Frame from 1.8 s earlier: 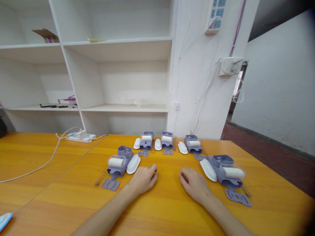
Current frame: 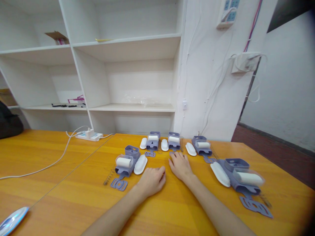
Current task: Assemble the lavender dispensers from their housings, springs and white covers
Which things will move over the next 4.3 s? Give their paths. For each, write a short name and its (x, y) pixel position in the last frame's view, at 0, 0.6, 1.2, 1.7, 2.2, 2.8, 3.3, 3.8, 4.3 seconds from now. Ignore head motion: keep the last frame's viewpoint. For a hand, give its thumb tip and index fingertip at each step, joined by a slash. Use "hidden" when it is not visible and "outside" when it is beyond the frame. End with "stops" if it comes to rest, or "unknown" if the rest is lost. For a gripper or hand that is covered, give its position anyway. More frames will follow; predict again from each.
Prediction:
lavender dispenser housing: (174, 146) (174, 144) (174, 147) (177, 156) (173, 170) (173, 184) stops
white roller head: (174, 140) (174, 139) (174, 142) (177, 150) (173, 162) (172, 173) stops
lavender oval cup insert: (174, 134) (174, 134) (175, 136) (176, 143) (173, 153) (171, 162) stops
white oval cover: (164, 145) (164, 145) (164, 145) (164, 145) (164, 145) (164, 145) (165, 145) (165, 146) (165, 152)
flat lavender slotted plate: (173, 154) (174, 163) (174, 163) (172, 166) (157, 170) (153, 175) stops
metal coil spring: (182, 145) (182, 145) (182, 145) (182, 145) (182, 145) (182, 145) (181, 143) (180, 149) (183, 157)
left hand: (165, 175)/(163, 175) (165, 175)/(164, 175) (166, 175)/(165, 174) (175, 191)/(174, 175) (164, 188)/(163, 175) (160, 156)/(162, 154) (162, 149)/(165, 144) (162, 150)/(167, 148) (164, 162)/(170, 155)
right hand: (170, 159)/(170, 157) (174, 148)/(172, 145) (177, 152)/(175, 148) (182, 163)/(178, 158) (183, 182)/(173, 175) (195, 173)/(188, 170) (182, 158)/(178, 152) (186, 163)/(180, 158) (192, 174)/(186, 167)

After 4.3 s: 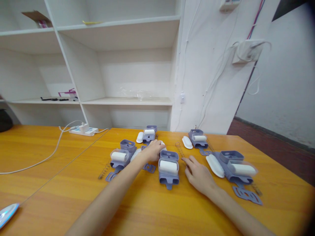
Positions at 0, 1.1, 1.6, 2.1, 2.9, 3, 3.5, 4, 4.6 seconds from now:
lavender dispenser housing: (169, 176) (169, 176) (169, 176) (182, 195) (178, 184) (178, 184) (173, 170) (174, 166) (174, 166)
white roller head: (168, 166) (168, 166) (168, 166) (181, 182) (177, 172) (177, 172) (173, 160) (175, 159) (186, 158)
lavender oval cup insert: (169, 155) (169, 155) (169, 155) (180, 167) (180, 161) (180, 160) (171, 150) (166, 149) (159, 154)
white oval cover: (162, 146) (163, 155) (153, 158) (152, 164) stops
metal coil spring: (180, 150) (181, 153) (186, 156) (194, 155) (194, 155) (194, 155) (194, 155) hidden hidden
left hand: (161, 155)/(167, 149) (161, 172)/(167, 162) (160, 172)/(162, 169) (185, 222)/(175, 168) (177, 197)/(176, 169) (178, 193)/(175, 167) (177, 175)/(171, 157) (163, 155)/(163, 153) (165, 159)/(159, 161)
right hand: (188, 167)/(182, 160) (191, 171)/(185, 164) (193, 172)/(189, 166) (196, 172)/(191, 166) (189, 176)/(188, 159) (187, 177)/(187, 159) (180, 165)/(177, 154) (179, 163)/(177, 155) (186, 159)/(186, 153)

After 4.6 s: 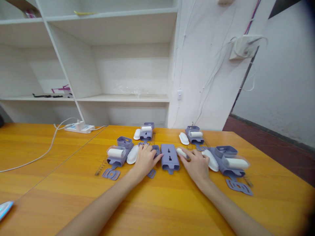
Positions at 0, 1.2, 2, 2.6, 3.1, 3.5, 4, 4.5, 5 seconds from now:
lavender oval cup insert: (156, 150) (152, 144) stops
left hand: (162, 155)/(155, 157) (178, 180)/(174, 169) (175, 179)/(170, 171) (165, 167)/(170, 163) (159, 169)/(169, 160) (168, 166)/(169, 158) (170, 165)/(172, 154) stops

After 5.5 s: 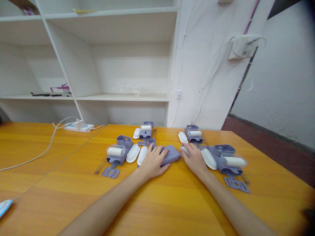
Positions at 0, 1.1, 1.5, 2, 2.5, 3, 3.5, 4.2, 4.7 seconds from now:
lavender oval cup insert: (152, 142) (156, 145) (165, 143) (165, 138) (163, 136) stops
white oval cover: (142, 155) (142, 155) (142, 155) (142, 155) (142, 155) (151, 157) (160, 148) (161, 147) (172, 145)
left hand: (171, 165)/(170, 152) (156, 150)/(156, 153) (164, 147)/(166, 148) (163, 140)/(164, 141) (157, 141)/(158, 138) (151, 160)/(158, 148) (154, 152)/(163, 147) (152, 148)/(158, 146) (165, 147)/(169, 144)

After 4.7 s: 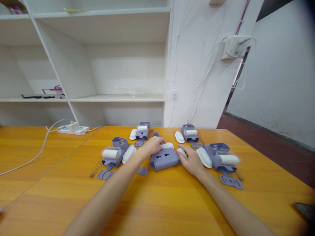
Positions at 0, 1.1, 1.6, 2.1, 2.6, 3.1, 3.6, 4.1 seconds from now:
lavender dispenser housing: (165, 159) (166, 160) (166, 153) (163, 150) (164, 146) stops
white roller head: (182, 152) (183, 153) (182, 152) (182, 153) (181, 154) (181, 154) (181, 154) (177, 157)
white oval cover: (166, 146) (168, 137) stops
flat lavender slotted plate: (142, 171) (142, 171) (142, 171) (142, 171) (142, 171) (146, 161) (150, 152) (147, 153)
left hand: (161, 148)/(165, 145) (174, 153)/(170, 147) (165, 159)/(165, 148) (161, 154)/(163, 145) (163, 150)/(164, 143) (153, 173)/(149, 173) (161, 166)/(158, 162) (167, 165)/(164, 160)

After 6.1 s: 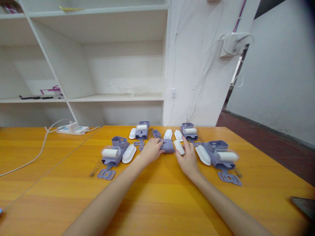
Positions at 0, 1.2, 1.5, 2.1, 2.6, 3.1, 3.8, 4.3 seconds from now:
white roller head: (179, 147) (174, 151) (174, 151) (173, 151) (174, 151) (174, 151) (173, 151) (172, 149)
left hand: (164, 151)/(164, 142) (165, 158)/(163, 147) stops
right hand: (178, 149)/(179, 142) (175, 146)/(175, 144) (175, 146)/(174, 145) (167, 159)/(172, 147) (168, 158)/(172, 146) (169, 159)/(172, 146) (168, 157)/(171, 144) (170, 152)/(174, 159)

